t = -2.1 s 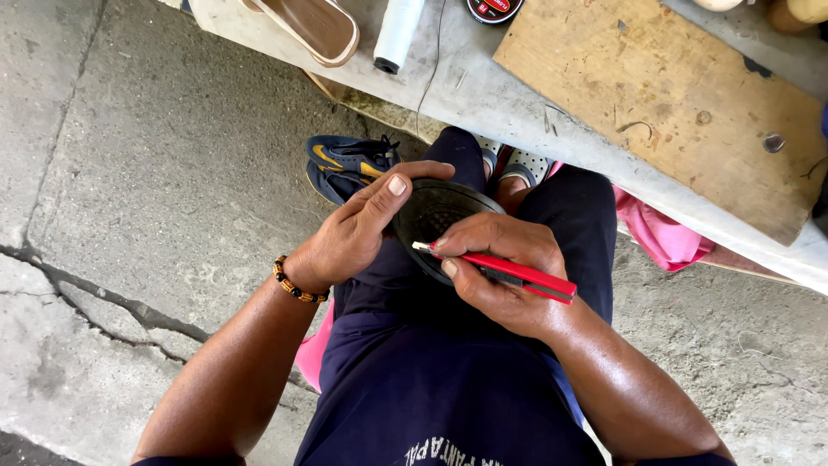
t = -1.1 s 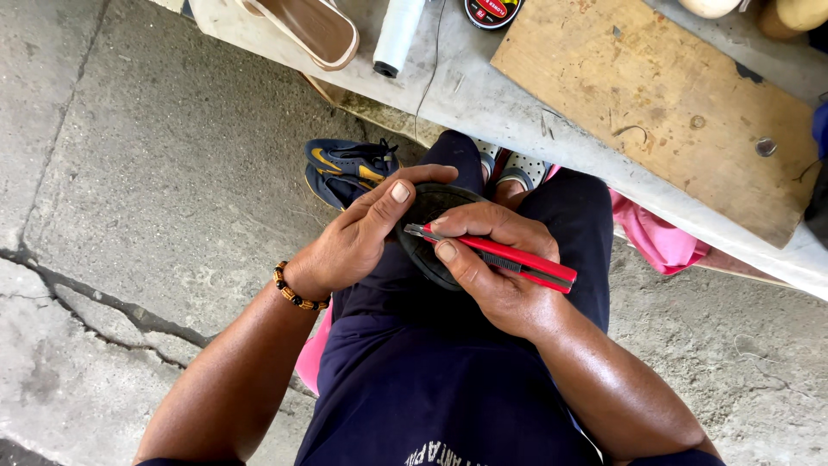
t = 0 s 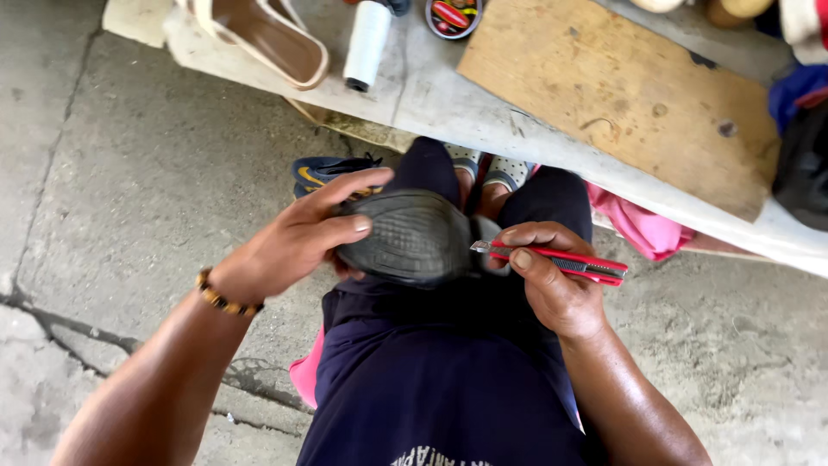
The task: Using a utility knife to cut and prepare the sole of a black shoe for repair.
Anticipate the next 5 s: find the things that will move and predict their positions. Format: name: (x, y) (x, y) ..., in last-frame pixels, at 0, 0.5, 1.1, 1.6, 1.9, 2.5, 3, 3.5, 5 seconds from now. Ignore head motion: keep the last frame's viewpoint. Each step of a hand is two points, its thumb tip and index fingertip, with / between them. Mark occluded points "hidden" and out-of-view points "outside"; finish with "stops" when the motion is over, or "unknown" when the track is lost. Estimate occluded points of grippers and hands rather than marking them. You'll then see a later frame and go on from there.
black leather shoe: (420, 239) (493, 248) (500, 254) (502, 251) (502, 251) (503, 252) (503, 252) (500, 246) (561, 264)
red utility knife: (554, 260) (608, 303) (625, 348) (618, 341) (614, 340) (615, 358) (613, 372) (653, 375) (701, 355)
left hand: (368, 225)/(390, 176) (487, 324)/(512, 278) (543, 364)/(535, 320) (542, 351)/(538, 317) (543, 349)/(538, 317) (542, 354)/(538, 321) (543, 355)/(538, 320) (546, 356)/(574, 303) (586, 319)/(576, 215)
right hand: (519, 257)/(513, 237) (580, 287)/(571, 275) (587, 323)/(583, 308) (577, 316)/(576, 305) (574, 315)/(576, 305) (579, 334)/(578, 322) (577, 342)/(576, 331) (628, 348)/(618, 335) (676, 331)/(672, 317)

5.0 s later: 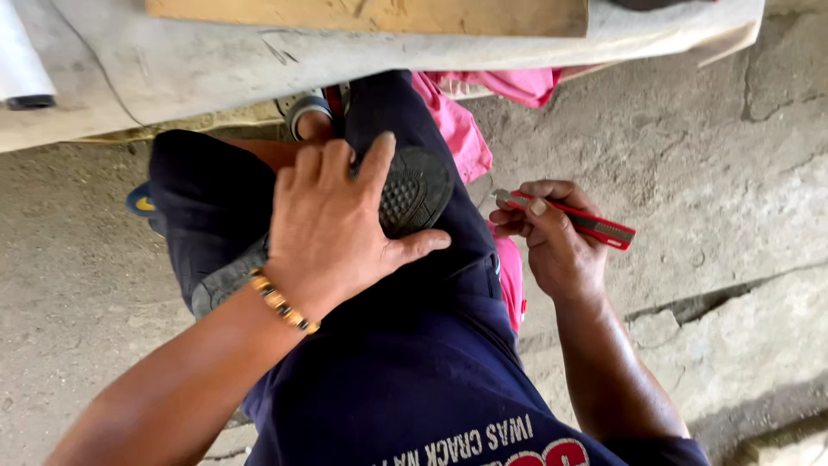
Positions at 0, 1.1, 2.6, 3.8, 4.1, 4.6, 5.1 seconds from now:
black leather shoe: (395, 201) (350, 212) (356, 207) (354, 206) (348, 208) (338, 216) (289, 185)
red utility knife: (567, 217) (488, 146) (504, 157) (486, 164) (488, 182) (525, 140) (494, 71)
left hand: (446, 244)/(383, 137) (361, 162)/(358, 124) (373, 155)/(366, 114) (370, 156)/(364, 119) (364, 154)/(354, 116) (341, 154)/(325, 108) (250, 117)/(225, 78)
right hand: (537, 206)/(530, 192) (436, 129)/(436, 117) (458, 133)/(456, 123) (437, 149)/(439, 138) (442, 167)/(440, 157) (483, 105)/(475, 86) (449, 85)/(437, 67)

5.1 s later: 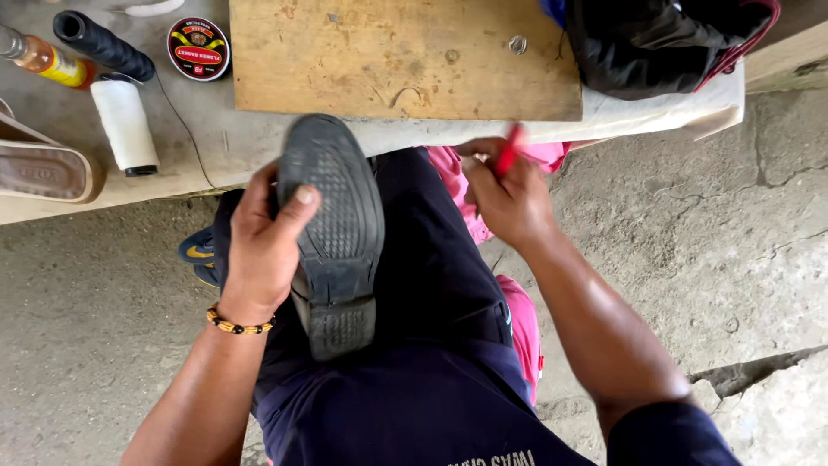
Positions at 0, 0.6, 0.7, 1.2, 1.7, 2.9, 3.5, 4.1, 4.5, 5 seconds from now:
black leather shoe: (336, 239) (317, 238) (320, 233) (339, 208) (399, 179) (337, 219) (330, 219) (336, 210) (339, 204) (359, 207)
red utility knife: (508, 151) (429, 36) stops
left hand: (313, 187)/(296, 158) (273, 178)/(265, 163) (268, 175)/(259, 160) (277, 176)/(283, 144) (355, 180)/(363, 111) (324, 218)/(322, 196) (332, 247)/(325, 222) (307, 232)/(307, 221) (243, 206)/(225, 188) (251, 184)/(242, 153)
right hand: (471, 162)/(461, 148) (440, 103)/(443, 76) (405, 195)/(412, 172) (378, 312)/(382, 217) (489, 222)/(437, 218) (391, 237)/(397, 205) (397, 257)/(384, 249) (408, 243)/(399, 196) (414, 231)/(430, 210) (451, 189)/(450, 200)

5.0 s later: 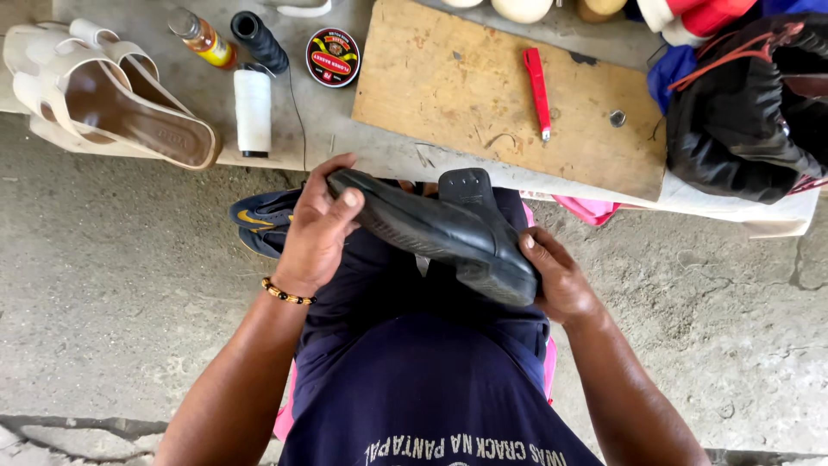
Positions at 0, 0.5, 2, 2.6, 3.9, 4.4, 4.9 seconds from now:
black leather shoe: (437, 233) (434, 241) (408, 190) (386, 198) (430, 204) (434, 198) (420, 197)
red utility knife: (538, 92) (538, 92) (538, 92) (537, 89) (514, 85) stops
left hand: (355, 194)/(348, 161) (320, 160)/(335, 157) (382, 191)/(385, 160) (353, 179)/(376, 163) (381, 180)/(396, 160) (413, 194)/(415, 153) (427, 217)/(409, 172)
right hand: (523, 236)/(516, 244) (522, 236)/(486, 261) (463, 268)/(486, 260) (531, 149)/(531, 135) (456, 198)/(450, 172) (462, 197)/(457, 168) (448, 204)/(449, 176)

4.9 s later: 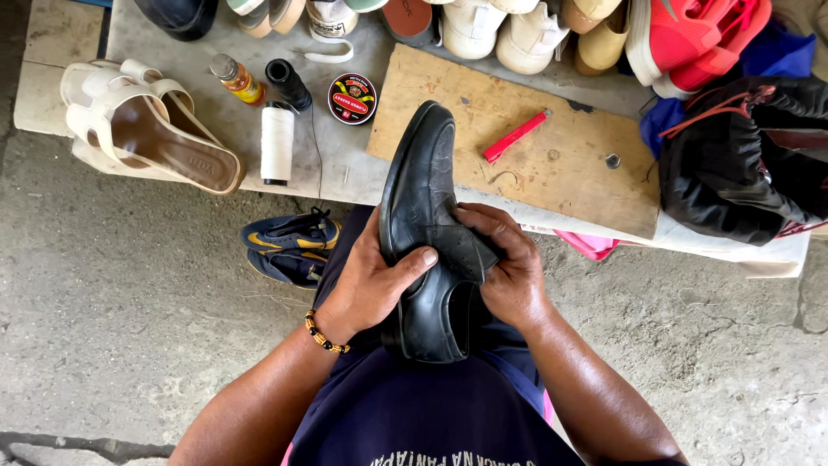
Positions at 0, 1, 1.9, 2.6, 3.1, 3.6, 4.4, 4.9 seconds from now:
black leather shoe: (430, 233) (422, 246) (446, 193) (430, 190) (447, 206) (438, 197) (406, 211) (361, 260)
left hand: (436, 252)/(420, 210) (409, 205)/(402, 163) (466, 327)/(409, 230) (447, 323)/(415, 235) (422, 320)/(408, 229) (353, 221)/(355, 168) (362, 219)/(344, 138) (299, 197)/(292, 142)
right hand: (456, 240)/(457, 214) (447, 277)/(448, 248) (488, 236)/(412, 230) (465, 227)/(456, 203) (455, 262)/(443, 233) (440, 286)/(456, 242) (424, 303)/(450, 240) (481, 296)/(485, 211)

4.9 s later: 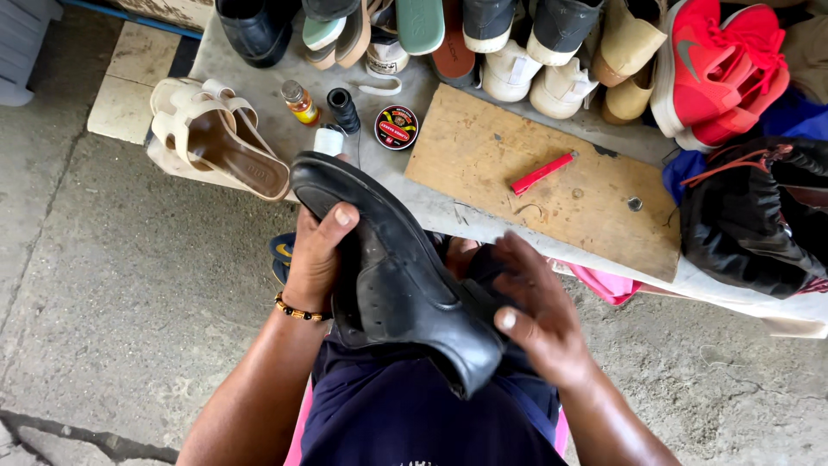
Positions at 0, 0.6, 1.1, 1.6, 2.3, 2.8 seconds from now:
black leather shoe: (395, 272) (416, 274) (418, 275) (416, 278) stops
left hand: (350, 208)/(344, 162) (397, 224)/(368, 167) (400, 226)/(372, 170) (372, 198)/(348, 146) (392, 223)/(337, 150) (315, 177)/(350, 159)
right hand: (505, 313)/(512, 238) (495, 314)/(466, 277) (498, 316)/(463, 278) (482, 326)/(463, 281) (477, 327)/(460, 283) (488, 326)/(460, 284)

